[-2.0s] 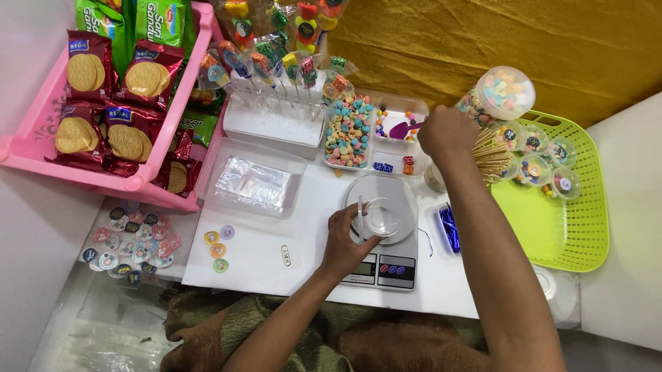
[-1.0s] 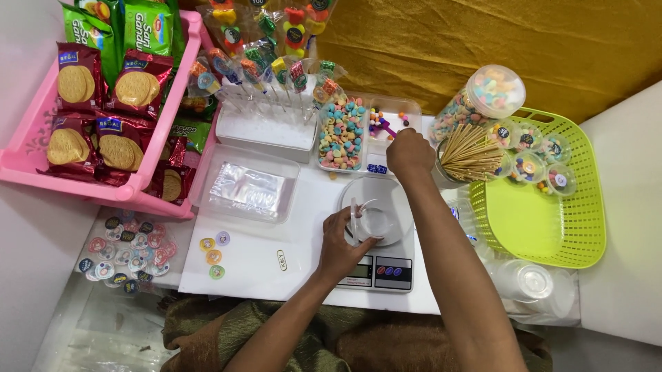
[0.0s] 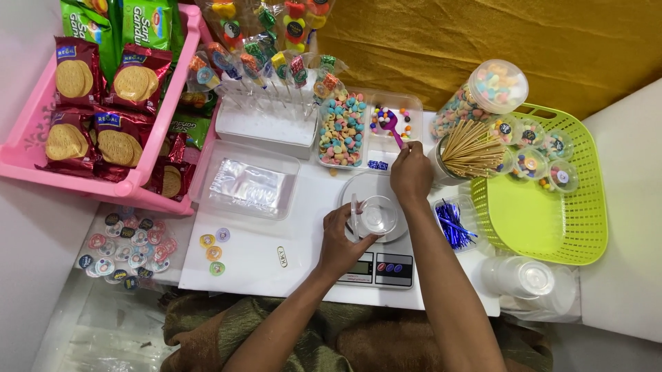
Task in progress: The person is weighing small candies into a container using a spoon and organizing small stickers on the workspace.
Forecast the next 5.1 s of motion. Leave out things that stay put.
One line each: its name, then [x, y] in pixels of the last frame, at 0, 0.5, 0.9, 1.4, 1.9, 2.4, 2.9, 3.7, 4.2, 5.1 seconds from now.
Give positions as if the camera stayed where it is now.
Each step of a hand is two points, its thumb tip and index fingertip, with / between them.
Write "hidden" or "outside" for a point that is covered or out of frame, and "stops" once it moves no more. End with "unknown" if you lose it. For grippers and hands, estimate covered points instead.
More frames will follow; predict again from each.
purple plastic spoon: [396, 133] [398, 134] [395, 132] [391, 130] [395, 150] [397, 224] [392, 226] [412, 182] [399, 131] [387, 127]
right hand: [408, 148]/[409, 149] [409, 149]/[408, 153] [407, 144]/[408, 147] [407, 142]/[404, 145] [418, 177]/[408, 178] [426, 241]/[418, 243] [416, 239]/[416, 237] [428, 206]/[430, 201] [406, 146]/[411, 142] [403, 141]/[396, 147]

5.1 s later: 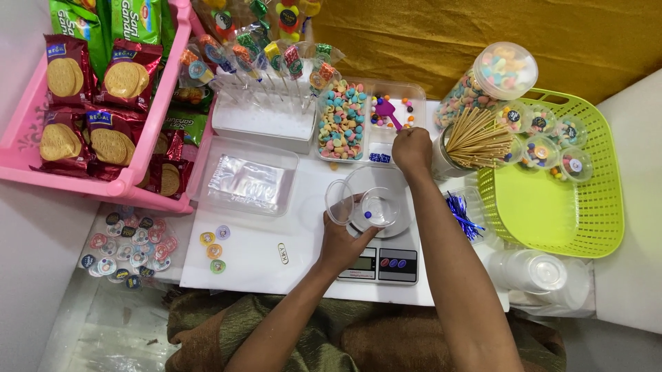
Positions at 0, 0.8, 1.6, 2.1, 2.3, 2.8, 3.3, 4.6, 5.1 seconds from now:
purple plastic spoon: [392, 118] [394, 121] [405, 222] [397, 224] [394, 225] [404, 218] [404, 125] [391, 122] [389, 116]
right hand: [409, 132]/[402, 138] [414, 143]/[404, 147] [438, 239]/[433, 243] [425, 243]/[427, 238] [422, 243]/[424, 239] [436, 238]/[436, 231] [423, 140]/[423, 135] [409, 139]/[403, 144] [408, 133]/[400, 137]

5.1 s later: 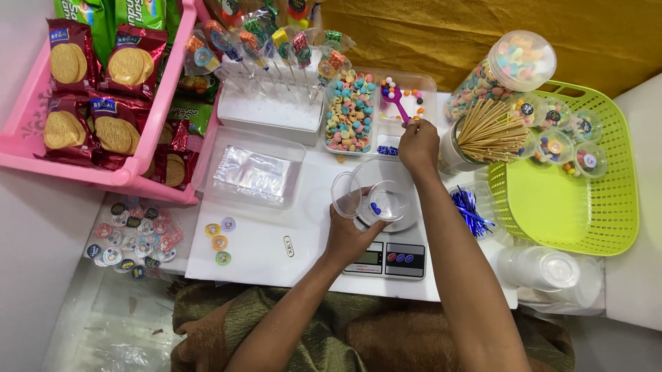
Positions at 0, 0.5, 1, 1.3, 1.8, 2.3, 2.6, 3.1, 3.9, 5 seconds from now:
purple plastic spoon: [398, 104] [408, 138] [407, 206] [401, 211] [403, 209] [421, 105] [401, 92] [425, 107] [404, 106] [400, 101]
right hand: [418, 123]/[409, 127] [434, 166]/[419, 169] [442, 231]/[429, 235] [430, 229]/[430, 228] [436, 225]/[435, 219] [446, 114]/[446, 112] [422, 82]/[430, 84] [453, 84]/[460, 83] [425, 125]/[432, 123] [417, 121]/[408, 136]

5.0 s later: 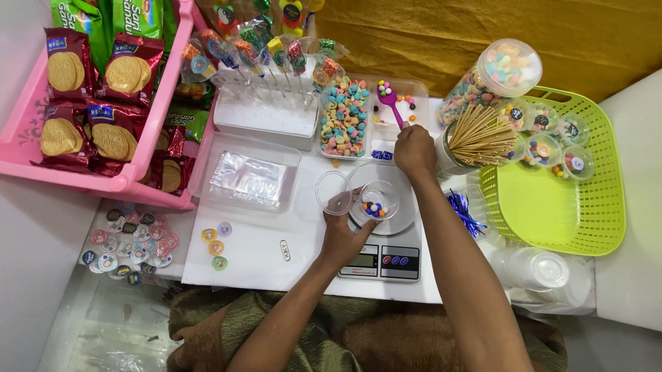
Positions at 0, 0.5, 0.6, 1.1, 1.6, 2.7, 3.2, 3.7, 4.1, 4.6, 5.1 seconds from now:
purple plastic spoon: [394, 106] [401, 173] [402, 193] [394, 205] [403, 186] [410, 112] [390, 113] [392, 121] [389, 117] [393, 113] [406, 172]
right hand: [411, 126]/[403, 141] [425, 193]/[420, 210] [429, 213]/[424, 232] [430, 216]/[440, 250] [440, 198]/[452, 219] [416, 135]/[416, 132] [412, 138]/[411, 127] [412, 142]/[413, 132] [405, 140]/[405, 139] [414, 134]/[405, 137] [439, 197]/[425, 199]

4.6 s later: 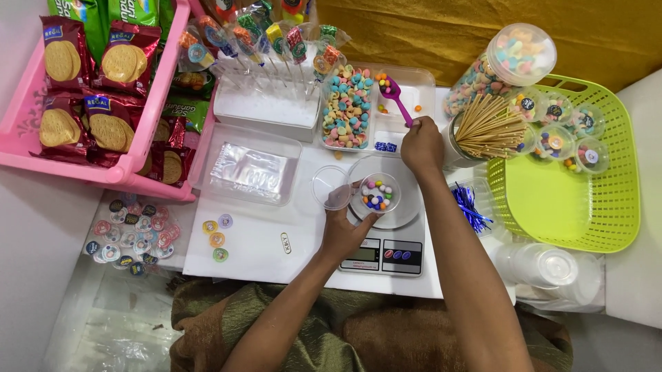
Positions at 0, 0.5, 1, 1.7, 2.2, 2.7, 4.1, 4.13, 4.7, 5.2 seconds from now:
purple plastic spoon: [398, 101] [410, 164] [404, 208] [410, 204] [443, 196] [435, 208] stops
small clear cup with hinged lid: [379, 194] [376, 194] [376, 196] [376, 198] [376, 194] [383, 200] [391, 241] [390, 241] [383, 238] [385, 235]
left hand: [380, 214]/[361, 187] [378, 212]/[360, 186] [378, 214]/[361, 186] [380, 215]/[353, 179] [378, 213]/[354, 179] [386, 218]/[378, 186] [395, 228]/[383, 244] [393, 227]/[382, 243] [381, 215]/[378, 237] [374, 214]/[376, 236]
right hand: [420, 124]/[412, 127] [444, 190]/[430, 192] [440, 226]/[439, 221] [446, 217]/[444, 215] [460, 225]/[464, 223] [439, 233]/[448, 230] [404, 238]/[384, 224] [404, 236]/[382, 224] [398, 223]/[378, 232] [406, 219]/[386, 232]

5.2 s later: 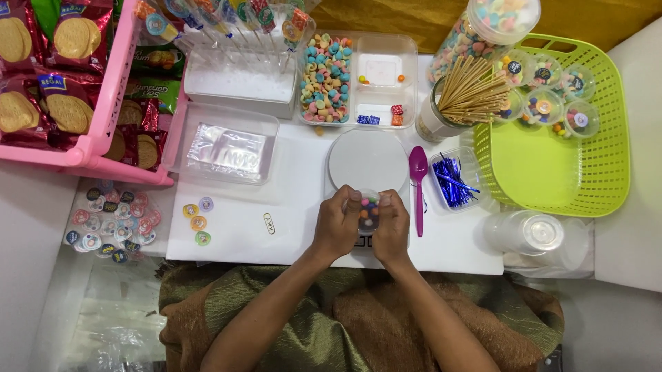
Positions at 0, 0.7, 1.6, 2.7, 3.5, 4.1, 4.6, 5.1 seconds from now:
small clear cup with hinged lid: [367, 211] [361, 210] [378, 172] stops
round lavender sticker: [206, 205] [206, 205] [206, 205] hidden hidden [302, 211] [372, 219] [390, 200]
left hand: [354, 190]/[358, 213] [347, 185]/[357, 211] [340, 192]/[338, 185] [210, 195]/[206, 192] [206, 193]/[212, 201] [294, 222]/[308, 200] [367, 215]/[360, 239] [364, 197]/[362, 172]
right hand: [389, 194]/[369, 209] [381, 192]/[363, 203] [369, 190]/[405, 159] [377, 236]/[380, 227] [373, 238]/[375, 228] [373, 235]/[375, 224] [374, 221]/[376, 212] [396, 201]/[397, 195]

